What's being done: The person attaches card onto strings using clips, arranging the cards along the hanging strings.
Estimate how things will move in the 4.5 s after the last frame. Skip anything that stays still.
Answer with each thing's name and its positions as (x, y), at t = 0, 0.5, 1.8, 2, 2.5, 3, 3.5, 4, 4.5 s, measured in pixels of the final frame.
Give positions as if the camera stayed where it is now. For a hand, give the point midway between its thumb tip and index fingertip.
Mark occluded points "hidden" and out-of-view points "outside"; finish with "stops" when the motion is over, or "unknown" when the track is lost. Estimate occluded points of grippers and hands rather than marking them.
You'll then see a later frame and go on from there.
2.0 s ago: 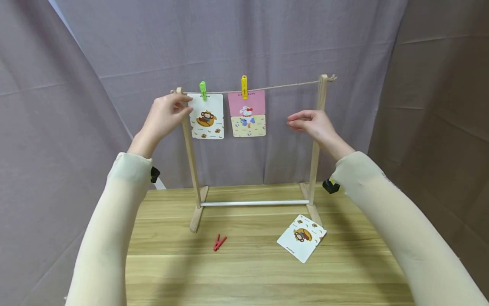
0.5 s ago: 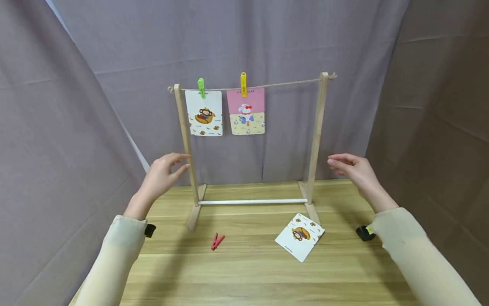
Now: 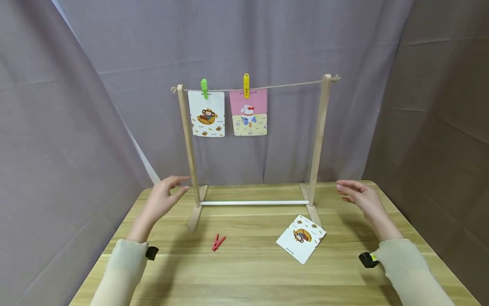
left hand: (198, 183) (196, 199) (207, 215) (210, 215) (212, 217) (211, 218) (211, 219) (212, 220) (215, 221)
right hand: (343, 184) (350, 200) (330, 218) (328, 220) (326, 223) (329, 228) (328, 232) stops

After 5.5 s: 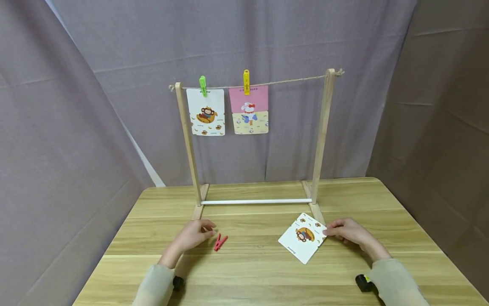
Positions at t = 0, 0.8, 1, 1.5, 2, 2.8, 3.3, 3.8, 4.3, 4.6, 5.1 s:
left hand: (225, 229) (229, 232) (230, 233) (231, 236) (237, 236) stops

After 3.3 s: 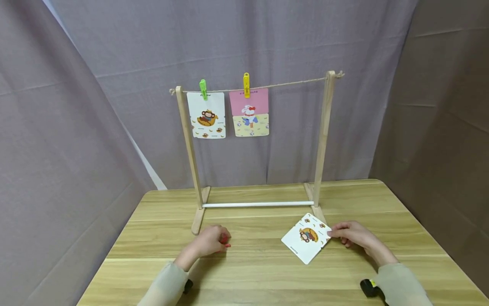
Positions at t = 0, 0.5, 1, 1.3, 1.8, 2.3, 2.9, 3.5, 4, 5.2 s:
white monkey card: (307, 237) (307, 237) (307, 237) (308, 237) (309, 236) (311, 232) (313, 228) (312, 229) (311, 235) (311, 228)
red clothespin: (225, 241) (224, 240) (224, 239) (224, 239) (224, 239) (222, 238) (223, 237) (223, 237) (226, 235) (229, 219)
left hand: (238, 243) (239, 243) (239, 243) (239, 242) (238, 242) (238, 242) (238, 241) (238, 241) (240, 240) (243, 222)
right hand: (336, 232) (336, 232) (337, 232) (337, 231) (338, 230) (337, 222) (337, 212) (334, 218) (333, 224) (332, 215)

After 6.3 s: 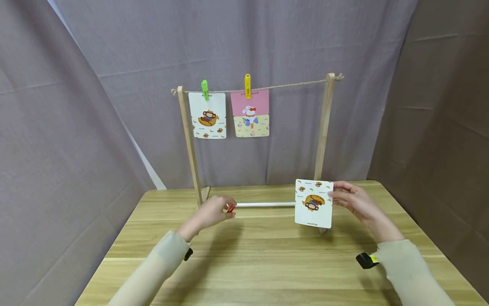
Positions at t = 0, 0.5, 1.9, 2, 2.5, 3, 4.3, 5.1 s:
white monkey card: (314, 203) (314, 190) (310, 138) (309, 135) (305, 124) (302, 116) (298, 116) (298, 114)
red clothespin: (230, 208) (230, 204) (234, 198) (234, 198) (235, 197) (242, 198) (258, 180) (267, 151)
left hand: (244, 211) (245, 206) (248, 201) (248, 201) (250, 201) (255, 200) (270, 184) (279, 155)
right hand: (337, 190) (337, 176) (336, 124) (334, 121) (329, 108) (327, 99) stops

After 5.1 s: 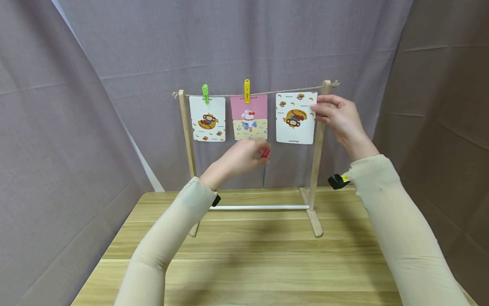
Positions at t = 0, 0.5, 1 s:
red clothespin: (265, 154) (270, 132) (268, 113)
left hand: (276, 158) (283, 133) (280, 118)

